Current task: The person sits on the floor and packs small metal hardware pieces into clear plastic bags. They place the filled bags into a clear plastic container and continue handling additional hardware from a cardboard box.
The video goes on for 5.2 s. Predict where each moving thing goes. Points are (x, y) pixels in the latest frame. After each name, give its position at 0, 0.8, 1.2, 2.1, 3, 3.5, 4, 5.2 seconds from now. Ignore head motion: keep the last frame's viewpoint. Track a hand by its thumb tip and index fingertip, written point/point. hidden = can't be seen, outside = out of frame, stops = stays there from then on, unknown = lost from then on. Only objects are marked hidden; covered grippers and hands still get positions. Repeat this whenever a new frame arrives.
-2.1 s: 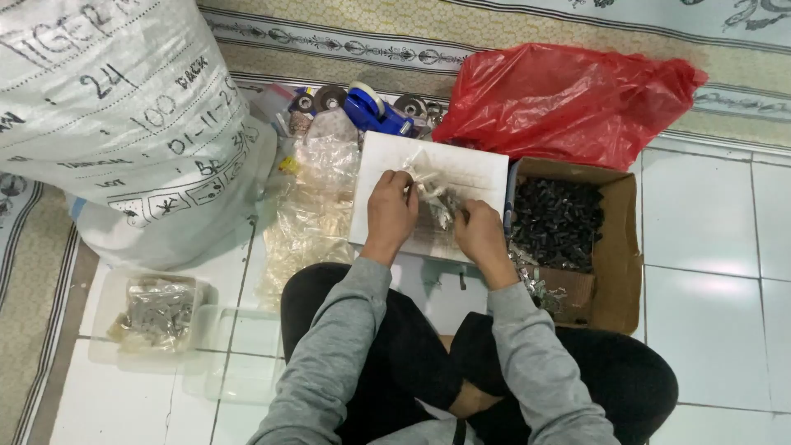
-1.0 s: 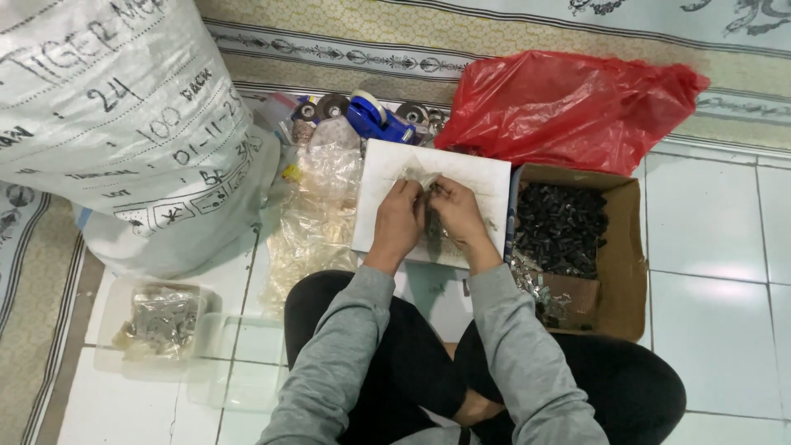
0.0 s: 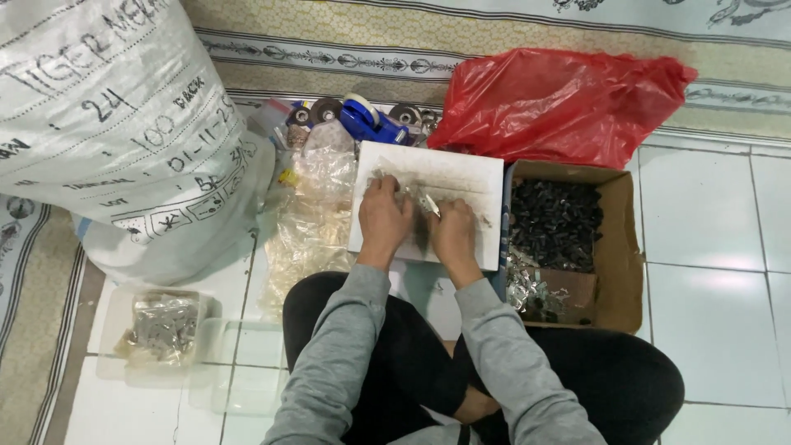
clear plastic bag of metal pieces: (388, 180) (387, 180) (391, 178) (392, 178) (391, 183) (389, 179) (392, 179) (439, 189)
pile of small silver metal pieces: (429, 204) (438, 204) (412, 189) (433, 205) (413, 199) (428, 202) (414, 192) hidden
left hand: (405, 199)/(397, 190) (400, 201)/(400, 191) (406, 202)/(405, 192) (396, 195)/(393, 186) (404, 207)/(403, 199) (404, 204)/(402, 197) (403, 203)/(402, 197) (431, 210)/(442, 195)
right hand: (433, 215)/(437, 210) (449, 207)/(451, 195) (414, 190)/(421, 181) (444, 223)/(445, 217) (415, 202)/(421, 197) (431, 209)/(429, 200) (421, 192)/(423, 187) (452, 205)/(451, 186)

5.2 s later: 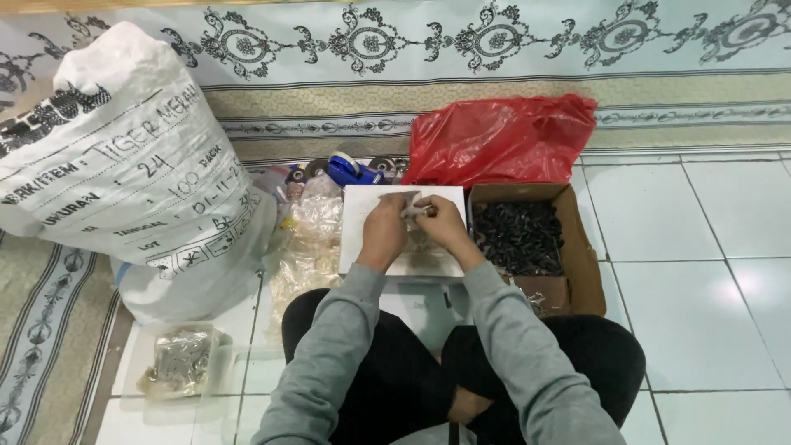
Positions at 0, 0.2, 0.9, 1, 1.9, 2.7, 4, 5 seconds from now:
clear plastic bag of metal pieces: (403, 205) (408, 227) (411, 235) (409, 232) (408, 242) (412, 227) (420, 214) (417, 231)
left hand: (395, 219)/(403, 207) (388, 227)/(391, 216) (408, 254)/(402, 243) (393, 232)/(391, 223) (417, 269)/(410, 252) (397, 225)/(396, 218) (403, 203)/(404, 198) (417, 236)/(414, 212)
right hand: (418, 220)/(415, 206) (422, 228)/(421, 218) (446, 267)/(444, 262) (439, 257)/(442, 244) (423, 253)/(425, 250) (427, 241)/(425, 230) (436, 201)/(424, 192) (437, 277)/(431, 273)

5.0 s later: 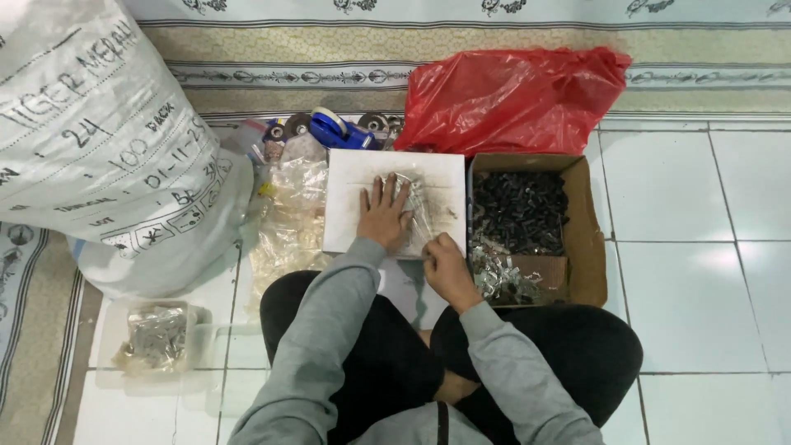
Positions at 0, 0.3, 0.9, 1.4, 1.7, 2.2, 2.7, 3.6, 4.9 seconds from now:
left hand: (410, 213)/(406, 184) (395, 219)/(395, 182) (403, 270)/(400, 268) (407, 278)/(397, 256) (396, 233)/(382, 207) (391, 267)/(403, 241) (394, 235)/(390, 241) (398, 233)/(399, 229) (435, 238)/(418, 206)
right hand: (430, 259)/(423, 254) (438, 272)/(435, 264) (417, 237)/(399, 216) (427, 266)/(416, 220) (424, 271)/(407, 246) (426, 260)/(417, 251) (425, 232)/(424, 231) (428, 233)/(425, 228) (395, 155)/(400, 151)

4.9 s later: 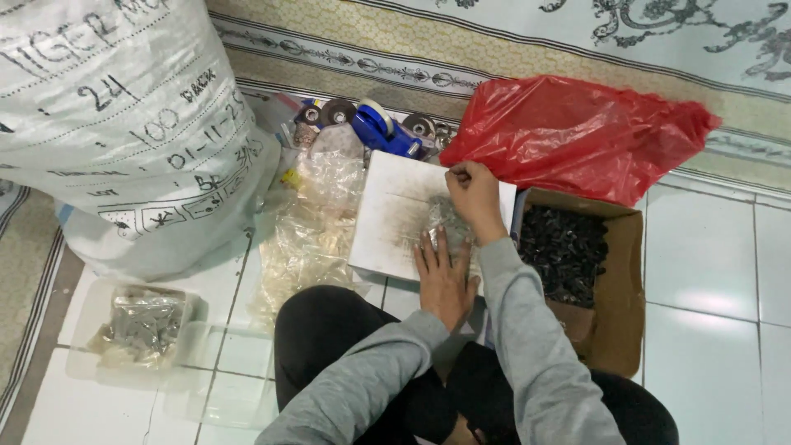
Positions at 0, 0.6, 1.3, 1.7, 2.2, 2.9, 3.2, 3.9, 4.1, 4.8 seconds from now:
clear plastic bag of metal pieces: (446, 225) (445, 222) (447, 222) (445, 221) (447, 221) (451, 217) (451, 215) (452, 222) (452, 220) (471, 257)
strip of clear tape: hidden hidden (417, 148) (418, 150) (420, 152) (468, 218) (456, 221) hidden hidden hidden
left hand: (476, 277)/(465, 238) (480, 280)/(464, 240) (481, 281)/(467, 237) (481, 281)/(464, 247) (479, 281)/(463, 251) (482, 276)/(468, 240) (482, 276)/(465, 239) (466, 257)/(460, 237) (458, 244)/(458, 229) (481, 261)/(459, 250)
right hand: (447, 176)/(452, 172) (404, 139)/(406, 142) (417, 151)/(421, 156) (418, 151)/(423, 157) (417, 154)/(422, 160) (467, 219)/(479, 207) (455, 224)/(472, 215) (487, 238)/(495, 241) (479, 267)/(486, 262) (480, 245)/(481, 247)

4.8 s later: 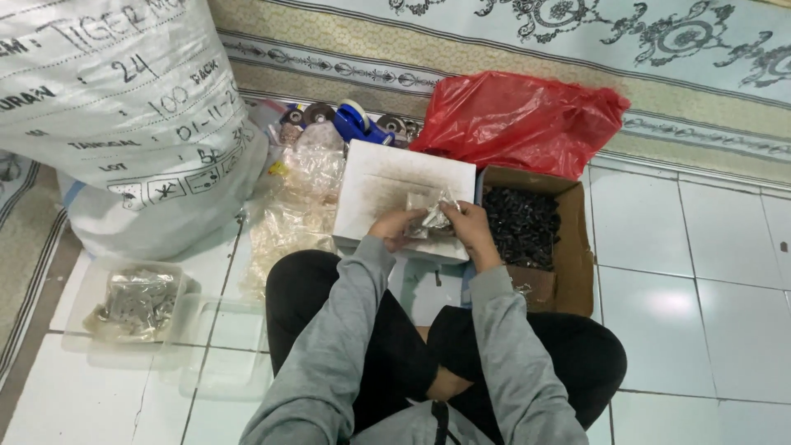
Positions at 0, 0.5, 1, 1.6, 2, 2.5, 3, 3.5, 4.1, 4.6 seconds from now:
clear plastic bag of metal pieces: (431, 215) (427, 205) (398, 195) (177, 277) (146, 303) stops
left hand: (437, 208)/(420, 209) (422, 206)/(414, 202) (376, 197)/(367, 194) (162, 298)/(157, 291) (169, 325)/(151, 311) (286, 299)/(276, 274) (336, 326)/(307, 300) (468, 328)/(474, 305) (494, 274)/(487, 276) (505, 272)/(499, 280)
right hand: (438, 204)/(440, 209) (439, 200)/(444, 202) (405, 192)/(407, 186) (184, 258)/(177, 248) (187, 303)/(161, 303) (291, 300)/(276, 275) (374, 349)/(390, 295) (504, 312)/(508, 294) (523, 288)/(518, 285) (522, 290)/(514, 276)

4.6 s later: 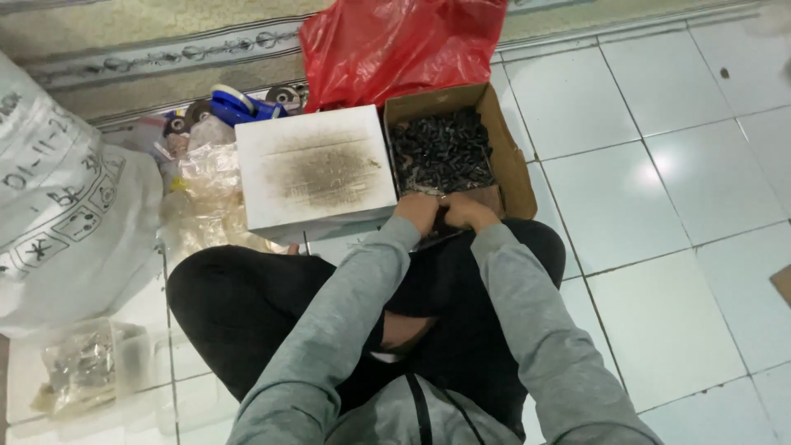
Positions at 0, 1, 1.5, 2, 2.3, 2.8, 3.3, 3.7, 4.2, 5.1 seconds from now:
handful of silver metal pieces: hidden (431, 205) (409, 192) (315, 170) stops
handful of silver metal pieces: hidden hidden hidden hidden hidden hidden (430, 198) (435, 202) (437, 201) (315, 161)
left hand: (431, 206)/(427, 216) (428, 208)/(434, 203) (374, 188)/(376, 178) (301, 165)/(302, 157) (294, 166)/(296, 154) (297, 167)/(297, 156) (418, 214)/(419, 217) (421, 208)/(420, 217) (426, 203)/(430, 208) (304, 160)/(308, 157)
right hand: (448, 218)/(441, 207) (442, 221)/(435, 209) (424, 199)/(427, 191) (318, 166)/(324, 161) (325, 163)/(321, 157) (353, 157)/(345, 150) (446, 223)/(443, 221) (446, 216)/(445, 217) (447, 215)/(445, 209) (322, 157)/(316, 154)

